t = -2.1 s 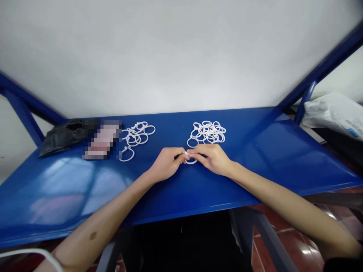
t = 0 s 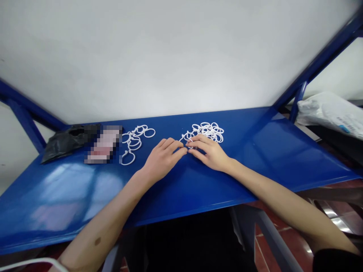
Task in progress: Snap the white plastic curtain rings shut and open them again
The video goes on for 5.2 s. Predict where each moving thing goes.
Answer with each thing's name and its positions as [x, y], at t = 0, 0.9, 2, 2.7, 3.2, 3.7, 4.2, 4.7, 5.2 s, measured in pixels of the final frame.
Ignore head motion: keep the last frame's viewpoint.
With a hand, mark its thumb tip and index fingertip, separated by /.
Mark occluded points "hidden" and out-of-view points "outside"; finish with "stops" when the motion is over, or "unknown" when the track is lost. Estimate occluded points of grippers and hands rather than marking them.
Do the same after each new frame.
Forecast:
white plastic curtain ring: [185, 147] [188, 149] [199, 134] hidden hidden hidden hidden hidden hidden
white plastic curtain ring: [134, 144] [134, 144] hidden hidden [183, 144] [187, 149] [187, 156] [185, 153] [198, 130]
left hand: [182, 152]/[186, 153] [182, 149]/[185, 152] [144, 145]/[136, 150] [155, 138]/[153, 139] [185, 153]/[184, 154] [182, 147]/[183, 151] [184, 154]/[183, 161] [182, 152]/[184, 153] [168, 138]/[166, 134]
right hand: [190, 151]/[186, 147] [193, 150]/[186, 151] [197, 133]/[196, 134] [192, 127]/[191, 128] [188, 148]/[186, 143] [191, 147]/[187, 145] [190, 155]/[185, 156] [188, 152]/[183, 152] [193, 129]/[193, 130]

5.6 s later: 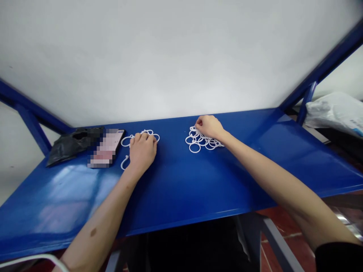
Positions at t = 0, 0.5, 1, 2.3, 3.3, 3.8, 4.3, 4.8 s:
white plastic curtain ring: [154, 138] [181, 147] [190, 148] [205, 134] hidden hidden hidden hidden
white plastic curtain ring: [148, 133] [164, 143] [164, 144] [165, 143] [186, 149] [184, 155] [188, 162] [187, 150]
left hand: [156, 141]/[155, 143] [182, 151]/[181, 153] [182, 150]/[184, 146] [169, 148]/[168, 145] [186, 157]/[189, 158] [183, 151]/[186, 154] [184, 158]/[186, 166] [180, 149]/[181, 145]
right hand: [198, 126]/[196, 127] [189, 147]/[188, 144] [194, 147]/[190, 141] [205, 132]/[202, 132] [190, 150]/[191, 145] [189, 157]/[185, 154] [194, 161]/[186, 158] [190, 147]/[190, 149]

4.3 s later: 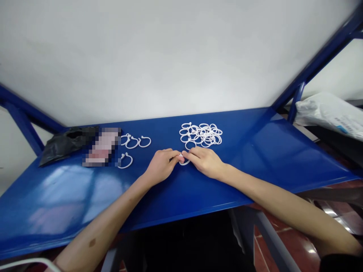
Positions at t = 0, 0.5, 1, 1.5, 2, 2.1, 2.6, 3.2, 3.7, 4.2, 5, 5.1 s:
white plastic curtain ring: [184, 159] [183, 147] [195, 126] [193, 126] hidden hidden hidden hidden hidden hidden hidden hidden
white plastic curtain ring: [145, 142] [145, 142] [145, 141] [146, 140] [174, 143] [175, 143] [178, 148] [179, 155] [189, 140] [203, 127] hidden hidden
white plastic curtain ring: [132, 143] [132, 143] [132, 143] [132, 143] [132, 143] [132, 143] [132, 143] [132, 143] [132, 143] [136, 142] [181, 145] [181, 144]
left hand: [180, 155]/[182, 163] [176, 147]/[177, 143] [153, 144]/[150, 140] [152, 143]/[149, 138] [179, 150]/[177, 151] [180, 151]/[177, 153] [176, 147]/[177, 147] [176, 154]/[181, 159] [167, 144]/[167, 137] [142, 142]/[140, 145] [179, 151]/[180, 147] [176, 147]/[176, 144]
right hand: [189, 158]/[181, 156] [185, 145]/[185, 146] [194, 122]/[194, 124] [195, 121]/[195, 125] [177, 148]/[177, 143] [180, 146]/[180, 143] [181, 148]/[181, 148] [182, 154]/[180, 158] [186, 140]/[186, 142] [201, 125]/[201, 126] [186, 145]/[185, 146] [185, 146]/[183, 146]

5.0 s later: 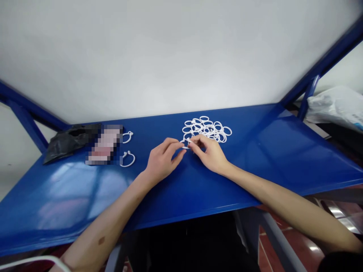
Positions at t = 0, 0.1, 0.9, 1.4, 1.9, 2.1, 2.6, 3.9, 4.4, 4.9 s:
white plastic curtain ring: [185, 144] [185, 143] [187, 154] [196, 141] hidden hidden hidden hidden hidden hidden
white plastic curtain ring: [126, 138] [126, 138] [126, 138] [152, 141] [180, 145] [183, 148] [186, 145] [191, 149] [217, 129] hidden
white plastic curtain ring: [128, 159] [128, 159] [128, 159] [128, 159] [128, 159] [128, 159] [128, 159] [128, 159] [128, 159] [136, 153]
left hand: [183, 150]/[183, 146] [180, 146]/[179, 142] [179, 153]/[185, 155] [136, 138]/[135, 140] [180, 150]/[180, 154] [186, 155]/[184, 159] [182, 147]/[187, 143] [183, 150]/[188, 148] [136, 146]/[137, 135] [133, 147]/[142, 142]
right hand: [189, 144]/[189, 145] [189, 145]/[187, 145] [187, 155]/[185, 158] [197, 143]/[193, 142] [186, 151]/[184, 149] [187, 150]/[187, 152] [189, 148]/[187, 150] [186, 157]/[185, 144] [209, 131]/[209, 119] [204, 148]/[197, 136]

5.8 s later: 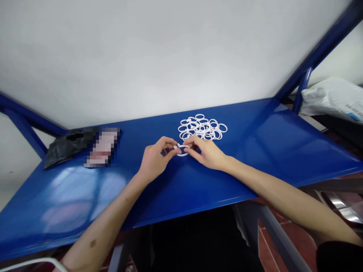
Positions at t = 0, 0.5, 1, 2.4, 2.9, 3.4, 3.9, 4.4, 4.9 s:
white plastic curtain ring: [181, 150] [183, 151] [195, 136] hidden hidden hidden hidden hidden hidden
left hand: [180, 148]/[176, 145] [178, 148]/[179, 148] [177, 144]/[178, 137] [169, 147]/[170, 141] [169, 148]/[170, 141] [170, 148]/[170, 141] [170, 148]/[170, 141] [177, 150]/[181, 140] [184, 155]/[186, 147]
right hand: [186, 150]/[185, 146] [186, 150]/[184, 152] [195, 133]/[194, 134] [209, 122]/[205, 120] [214, 116]/[210, 113] [199, 128]/[198, 120] [194, 142]/[194, 124] [193, 141]/[190, 130] [193, 143]/[194, 145]

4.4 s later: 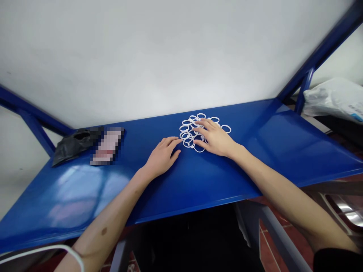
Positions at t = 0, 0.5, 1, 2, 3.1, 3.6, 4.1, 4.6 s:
white plastic curtain ring: [187, 139] [186, 140] [178, 141] [181, 148] [179, 143] [182, 147] [181, 144] [151, 133]
white plastic curtain ring: hidden hidden [188, 142] [186, 145] [183, 149] [185, 150] [184, 146] [153, 135]
left hand: [179, 150]/[183, 141] [185, 154]/[188, 147] [179, 147]/[180, 148] [187, 154]/[188, 153] [180, 150]/[179, 150] [185, 154]/[181, 155] [182, 149]/[180, 155] [152, 139]/[156, 139]
right hand: [195, 141]/[192, 130] [194, 143]/[195, 146] [192, 141]/[187, 138] [188, 141]/[187, 140] [188, 152]/[186, 151] [187, 157]/[185, 152] [186, 149]/[188, 151] [204, 132]/[202, 127]

